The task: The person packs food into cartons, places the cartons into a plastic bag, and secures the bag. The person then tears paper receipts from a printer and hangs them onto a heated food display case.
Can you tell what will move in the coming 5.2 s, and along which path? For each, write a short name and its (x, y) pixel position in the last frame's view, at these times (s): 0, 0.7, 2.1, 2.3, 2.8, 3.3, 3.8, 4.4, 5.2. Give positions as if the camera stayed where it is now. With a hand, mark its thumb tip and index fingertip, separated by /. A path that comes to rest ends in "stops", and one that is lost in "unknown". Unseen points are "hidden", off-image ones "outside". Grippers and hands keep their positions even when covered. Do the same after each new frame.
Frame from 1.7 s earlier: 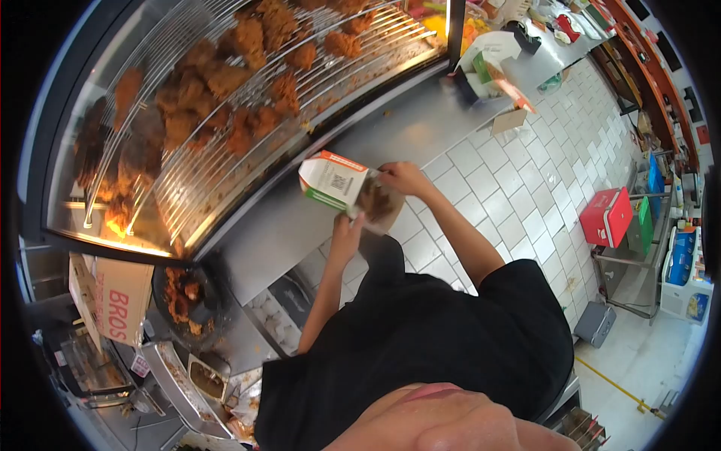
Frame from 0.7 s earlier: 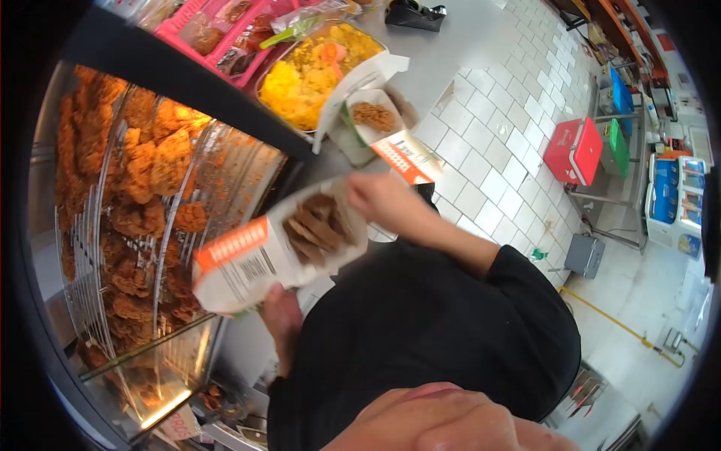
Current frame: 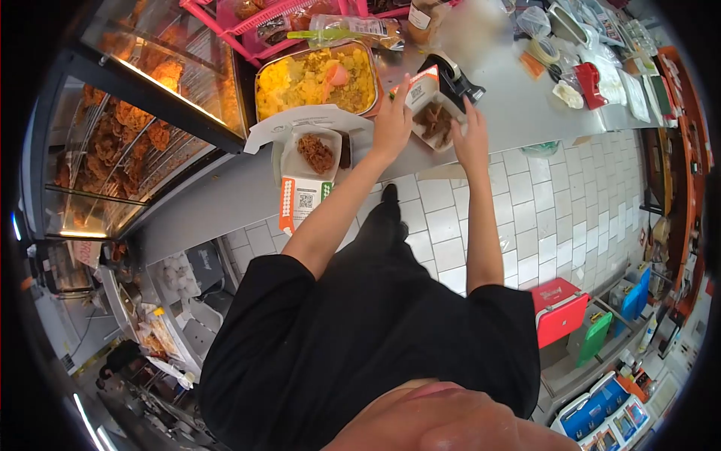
small printed carton of beef slices: (429, 114) (426, 113) (413, 107) (414, 110) (418, 121) stops
small printed carton of fried chicken: (308, 177) (308, 177) (308, 177) (308, 177) (309, 183) (298, 172) (281, 155) (288, 101) (518, 6)
left hand: (405, 105)/(405, 73) (397, 111)/(401, 94) (438, 138)/(414, 110) (444, 138)/(426, 107) (329, 216)/(313, 237) (297, 183)/(291, 185) (273, 169)/(279, 170) (276, 113)/(269, 107) (495, 38)/outside
right hand: (456, 121)/(468, 98) (439, 156)/(470, 107) (434, 119)/(424, 106) (450, 107)/(434, 96) (405, 150)/(392, 141) (305, 131)/(295, 127) (302, 122)/(298, 116) (316, 138)/(353, 58) (502, 38)/(525, 18)

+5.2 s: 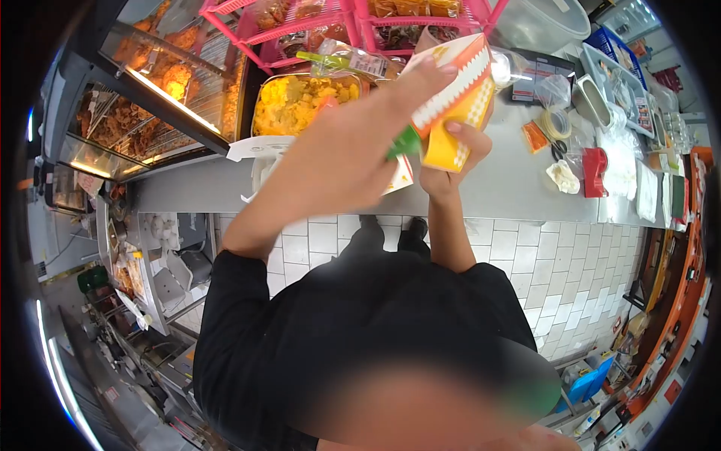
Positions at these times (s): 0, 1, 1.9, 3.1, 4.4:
small printed carton of beef slices: (400, 175) (400, 175) (400, 175) (433, 211) (503, 223)
small printed carton of fried chicken: (451, 101) (454, 221) (473, 217) (507, 164) (507, 164)
left hand: (389, 148)/(439, 71) (445, 200)/(444, 200) (466, 220)/(459, 213) (429, 195)/(425, 190) (490, 228)/(492, 218)
right hand: (418, 139)/(455, 118) (472, 165)/(474, 158) (463, 194)/(462, 197) (448, 181)/(451, 177) (488, 221)/(475, 213)

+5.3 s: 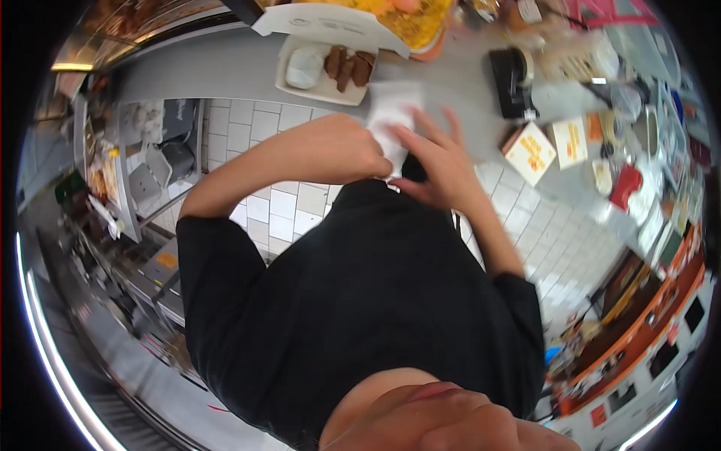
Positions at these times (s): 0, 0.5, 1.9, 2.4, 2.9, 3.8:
long paper receipt: (393, 122) (456, 104) (453, 115) (455, 112) stops
left hand: (363, 163)/(370, 166) (450, 109)/(464, 104) (447, 119)/(445, 89) stops
right hand: (402, 177)/(390, 128) (456, 127)/(467, 120) (445, 133)/(450, 121) (441, 123)/(451, 109) (449, 113)/(464, 95) (474, 110)/(478, 102)

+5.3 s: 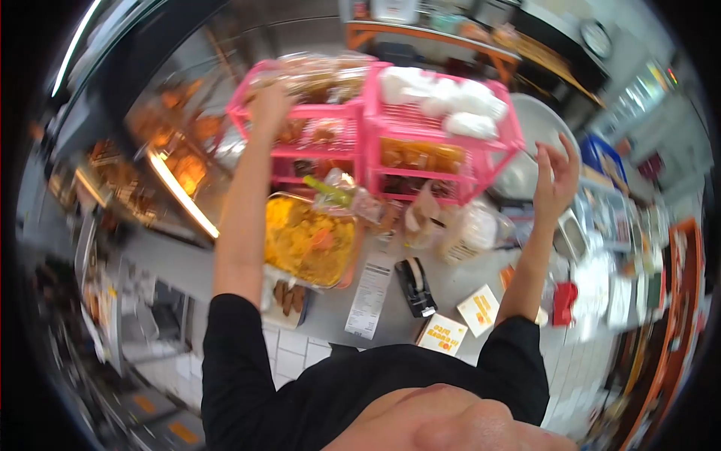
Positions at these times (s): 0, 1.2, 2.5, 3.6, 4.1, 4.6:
left hand: (293, 99)/(282, 93) (282, 339)/(262, 331) (245, 286)/(255, 280) (260, 312)/(266, 302) (259, 319)/(269, 312) (274, 324)/(272, 322)
right hand: (542, 150)/(557, 135) (516, 149)/(515, 138) (295, 311)/(319, 302) (292, 322)/(283, 312) (289, 323)/(283, 313) (429, 292)/(431, 290)

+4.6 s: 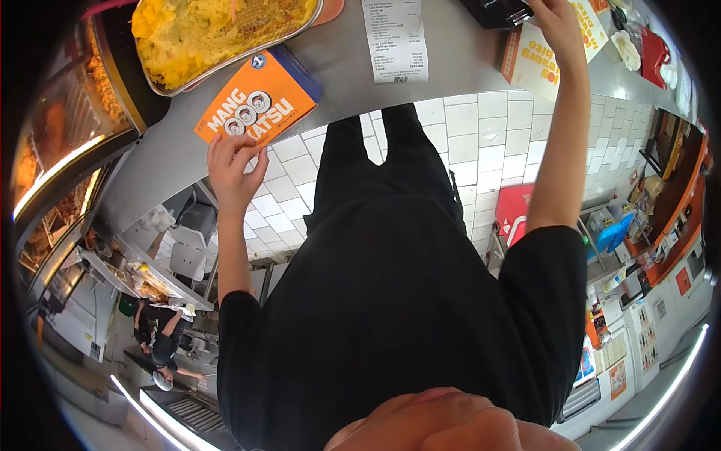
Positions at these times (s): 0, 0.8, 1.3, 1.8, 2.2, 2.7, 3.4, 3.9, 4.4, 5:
small printed carton of beef slices: (533, 61) (533, 61) (533, 61) (533, 61) (533, 61) (546, 78) (591, 21) (583, 9) stops
orange and blue Mang Katsu box: (255, 106) (278, 105) (274, 105) (243, 120) (243, 120) (243, 120) (250, 102) (628, 92) (588, 22) (597, 0)
left hand: (261, 150)/(255, 152) (293, 142)/(270, 143) (284, 152)/(279, 118) (394, 84)/(395, 59) (393, 87)/(391, 61) (385, 118)/(363, 84) (253, 150)/(212, 100) unknown
right hand: outside (294, 138)/(294, 133) (322, 108)/(320, 94) (403, 44)/(393, 23) (412, 25)/outside (528, 108)/(550, 63) (593, 55)/(624, 26) (643, 70)/(609, 42) (651, 64)/(622, 36) (682, 102)/(680, 94)

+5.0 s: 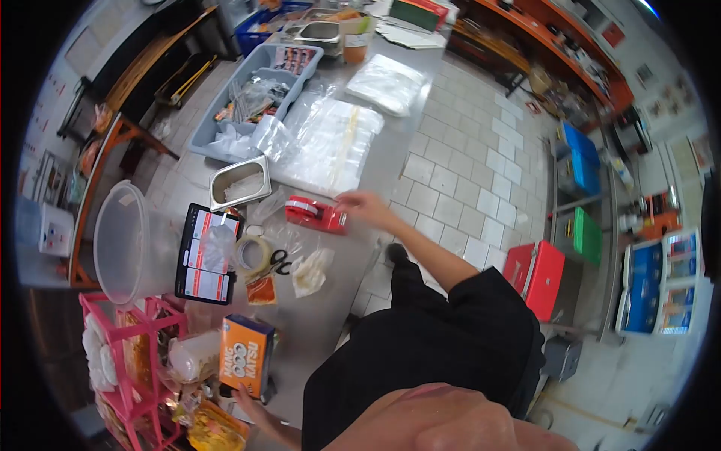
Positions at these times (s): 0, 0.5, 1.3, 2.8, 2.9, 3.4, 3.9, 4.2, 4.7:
clear plastic bag: (385, 85) (385, 85) (387, 90) (329, 338) (332, 350) (330, 382) (301, 365) (340, 355) (318, 322)
left hand: (232, 384)/(230, 380) (349, 187)/(324, 179) (401, 106)/(389, 94) (331, 362)/(318, 357) (351, 349)/(336, 347) (276, 408)/(277, 412) (293, 391)/(289, 382) (298, 449)/(290, 446) (312, 349)/(296, 334)
right hand: (342, 208)/(337, 200) (360, 142)/(354, 139) (403, 81)/(399, 81) (338, 247)/(337, 246) (347, 340)/(346, 328) (353, 356)/(364, 358) (319, 408)/(312, 412) (369, 339)/(325, 335) (327, 295)/(315, 297)

